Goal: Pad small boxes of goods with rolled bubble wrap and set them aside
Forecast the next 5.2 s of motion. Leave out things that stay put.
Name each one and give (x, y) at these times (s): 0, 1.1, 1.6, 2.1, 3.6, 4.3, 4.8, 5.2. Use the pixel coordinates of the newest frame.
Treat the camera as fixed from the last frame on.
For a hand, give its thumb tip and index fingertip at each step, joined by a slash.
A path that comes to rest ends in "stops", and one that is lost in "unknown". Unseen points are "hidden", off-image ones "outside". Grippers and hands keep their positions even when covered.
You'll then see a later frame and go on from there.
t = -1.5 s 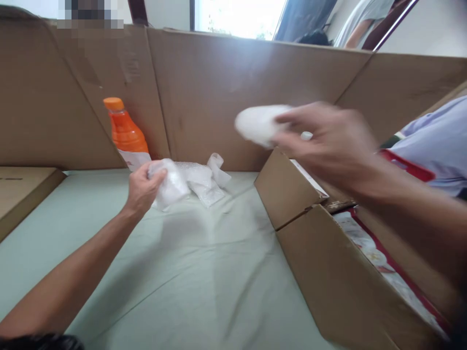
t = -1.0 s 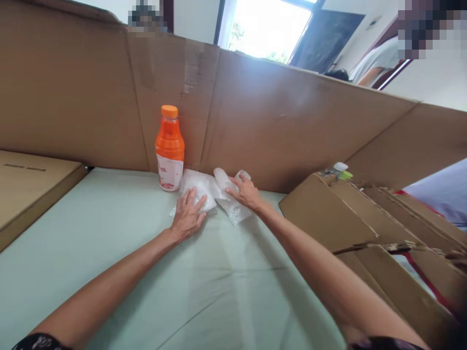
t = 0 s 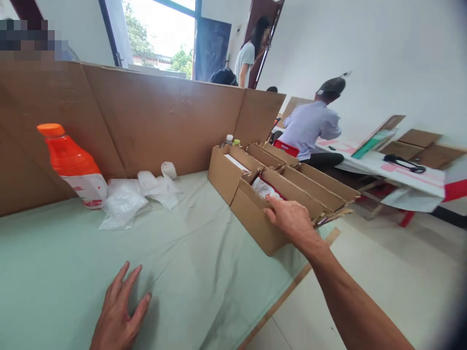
small cardboard box with snack bags: (264, 209) (135, 227) (136, 225) (135, 222) (129, 211) (124, 211) (116, 215) (116, 215)
long bubble wrap strip: (157, 188) (157, 188) (147, 174) hidden (197, 299) (196, 304) (200, 304) (194, 298)
left hand: (142, 293)/(139, 268) (110, 271)/(102, 262) (111, 264)/(100, 266) (111, 261)/(101, 263) outside/(180, 316) (96, 241)/(87, 233) outside/(201, 336) (183, 345)/(196, 328)
right hand: (269, 211)/(271, 208) (175, 249)/(172, 238) (159, 180)/(154, 173) unknown

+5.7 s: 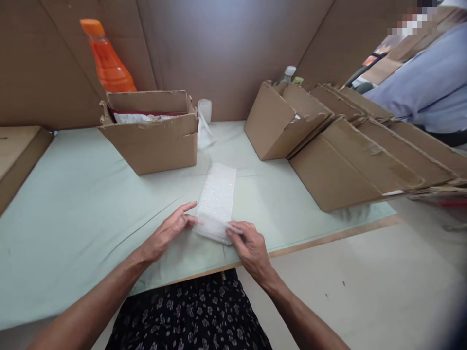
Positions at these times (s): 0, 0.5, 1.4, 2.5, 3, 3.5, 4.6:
small cardboard box with snack bags: (153, 134) (153, 134) (153, 134) (153, 134) (155, 120) (142, 155) (177, 154)
long bubble wrap strip: (217, 206) (215, 199) (209, 212) (199, 231) (234, 175) (150, 167) (178, 162)
left hand: (191, 216)/(199, 204) (198, 223)/(202, 208) (197, 226)/(204, 214) (194, 229)/(195, 218) (134, 135)/(143, 134) (119, 196)/(135, 188) (153, 185)/(141, 170)
right hand: (229, 229)/(221, 224) (221, 235)/(215, 224) (223, 229)/(216, 223) (204, 231)/(204, 220) (238, 176)/(238, 173) (158, 156)/(164, 161) (211, 174)/(218, 172)

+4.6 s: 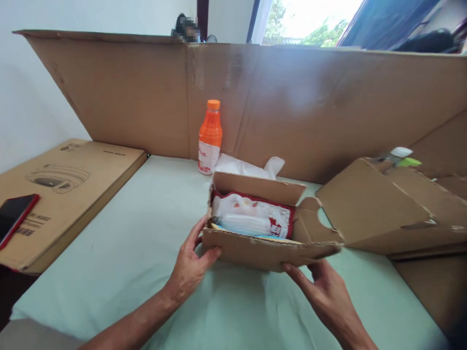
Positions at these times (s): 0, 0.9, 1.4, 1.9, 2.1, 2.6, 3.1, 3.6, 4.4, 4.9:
small cardboard box with snack bags: (259, 228) (76, 152) (100, 135) (126, 143) stops
small cardboard box with white carton: (369, 209) (369, 209) (369, 209) (369, 209) (369, 209) (362, 216) (236, 251) (219, 207) (217, 202) (223, 202)
long curled bubble wrap strip: (274, 167) (274, 167) (274, 167) (274, 167) (274, 167) (274, 167) (274, 167) (274, 167) (346, 236) (263, 292)
left hand: (218, 245)/(207, 219) (86, 180)/(62, 169) (111, 165)/(93, 155) (140, 186)/(131, 173) (172, 233)/(178, 221) (193, 247)/(195, 237) (198, 277)/(184, 241) (203, 227)/(189, 215) (202, 223)/(187, 212) (202, 226)/(192, 216)
right hand: (284, 257)/(289, 253) (119, 160)/(123, 137) (122, 169)/(127, 152) (163, 197)/(161, 184) (243, 196)/(239, 183) (378, 217)/(390, 231) (362, 302)/(346, 277) (269, 251)/(259, 229) (363, 239)/(344, 241) (275, 244)/(271, 227)

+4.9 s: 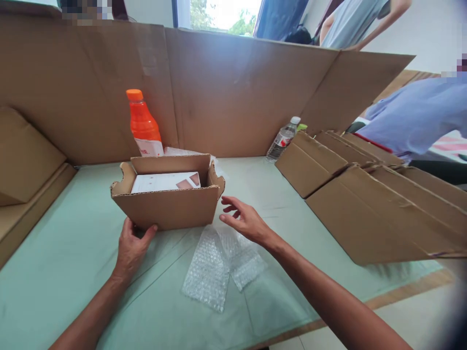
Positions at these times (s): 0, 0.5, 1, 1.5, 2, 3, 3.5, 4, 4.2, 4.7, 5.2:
small cardboard box with white carton: (170, 194) (189, 172) (188, 175) (188, 175) (189, 165) stops
long curled bubble wrap strip: (223, 261) (223, 261) (222, 274) (194, 276) (194, 276) (191, 274) (191, 253) (188, 248) (190, 263) (188, 268) (185, 274)
left hand: (157, 225)/(145, 219) (166, 200)/(154, 187) (214, 245)/(221, 223) (168, 247)/(163, 229) (165, 188)/(152, 174) (173, 311)/(186, 289) (176, 300)/(176, 269) (173, 290)/(173, 266) (175, 320)/(184, 293) (177, 318)/(183, 292) (176, 314)/(180, 285)
right hand: (222, 216)/(219, 203) (228, 200)/(224, 188) (257, 259)/(249, 259) (226, 220)/(222, 215) (217, 188)/(216, 180) outside/(205, 347) (204, 272)/(198, 268) (206, 292)/(192, 292) (204, 301)/(192, 299) (204, 306)/(193, 296) (202, 301)/(193, 294)

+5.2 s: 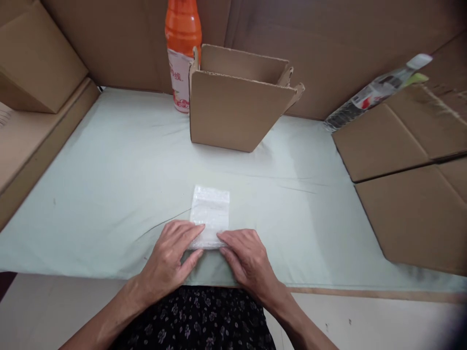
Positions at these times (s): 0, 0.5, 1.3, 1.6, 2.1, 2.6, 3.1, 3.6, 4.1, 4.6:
small cardboard box with white carton: (237, 100) (237, 100) (237, 100) (248, 103) (209, 171) (201, 174) (201, 171) (202, 180) (181, 185) (158, 167)
long curled bubble wrap strip: (209, 219) (212, 213) (237, 220) (241, 221) (420, 214) (259, 164) (252, 157) (249, 160) (231, 165) (187, 137)
left hand: (199, 247)/(207, 227) (189, 225)/(177, 200) (217, 118)/(237, 67) (221, 96)/(238, 57) (167, 209)/(191, 174) (156, 206)/(177, 182) (158, 207)/(175, 182) (158, 200)/(146, 181) (145, 220)/(133, 203) (107, 210)/(106, 202)
right hand: (224, 245)/(216, 237) (225, 230)/(219, 218) (243, 211)/(245, 210) (249, 212)/(247, 199) (424, 150)/(371, 139) (273, 155)/(268, 149) (256, 150)/(260, 157) (246, 199)/(248, 183) (227, 209)/(228, 198) (188, 192)/(192, 174)

